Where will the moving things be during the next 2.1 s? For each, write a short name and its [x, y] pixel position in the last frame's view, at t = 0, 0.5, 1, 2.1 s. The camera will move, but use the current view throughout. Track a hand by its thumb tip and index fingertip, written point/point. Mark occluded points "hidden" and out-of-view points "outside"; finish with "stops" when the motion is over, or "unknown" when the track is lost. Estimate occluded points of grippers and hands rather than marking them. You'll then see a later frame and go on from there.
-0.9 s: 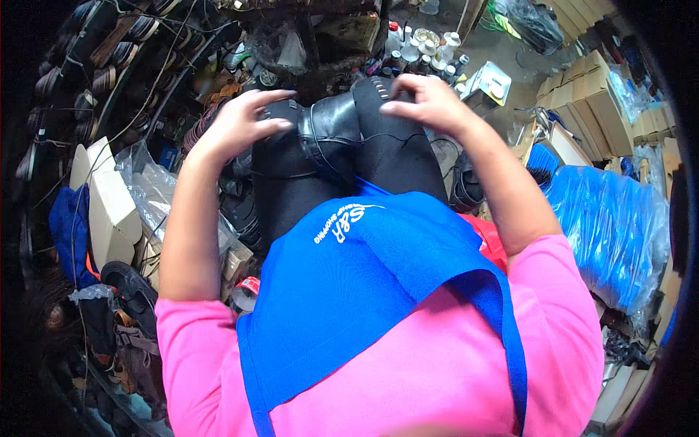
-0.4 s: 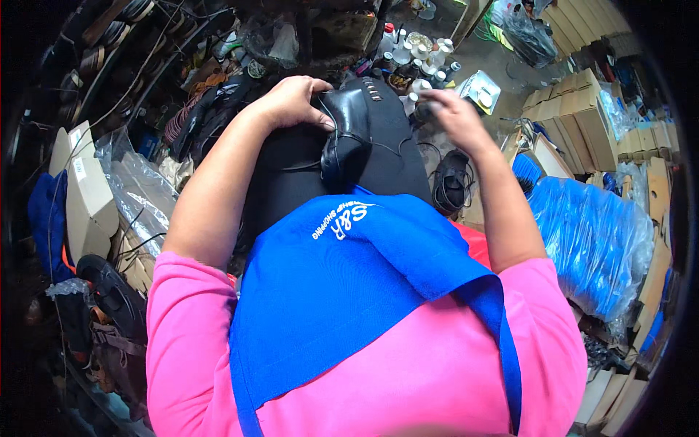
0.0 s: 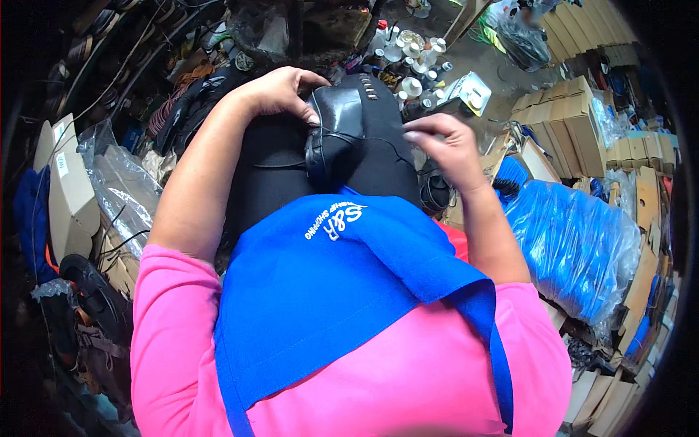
thin black shoelace: [374, 139] [339, 130] [324, 135] [280, 138]
left hand: [311, 127]/[328, 89] [307, 129]/[324, 90] [307, 127]/[322, 87] [142, 140]/[149, 115]
right hand: [412, 138]/[408, 129] [368, 132]/[365, 124] [361, 131]/[356, 121] [351, 143]/[340, 130]

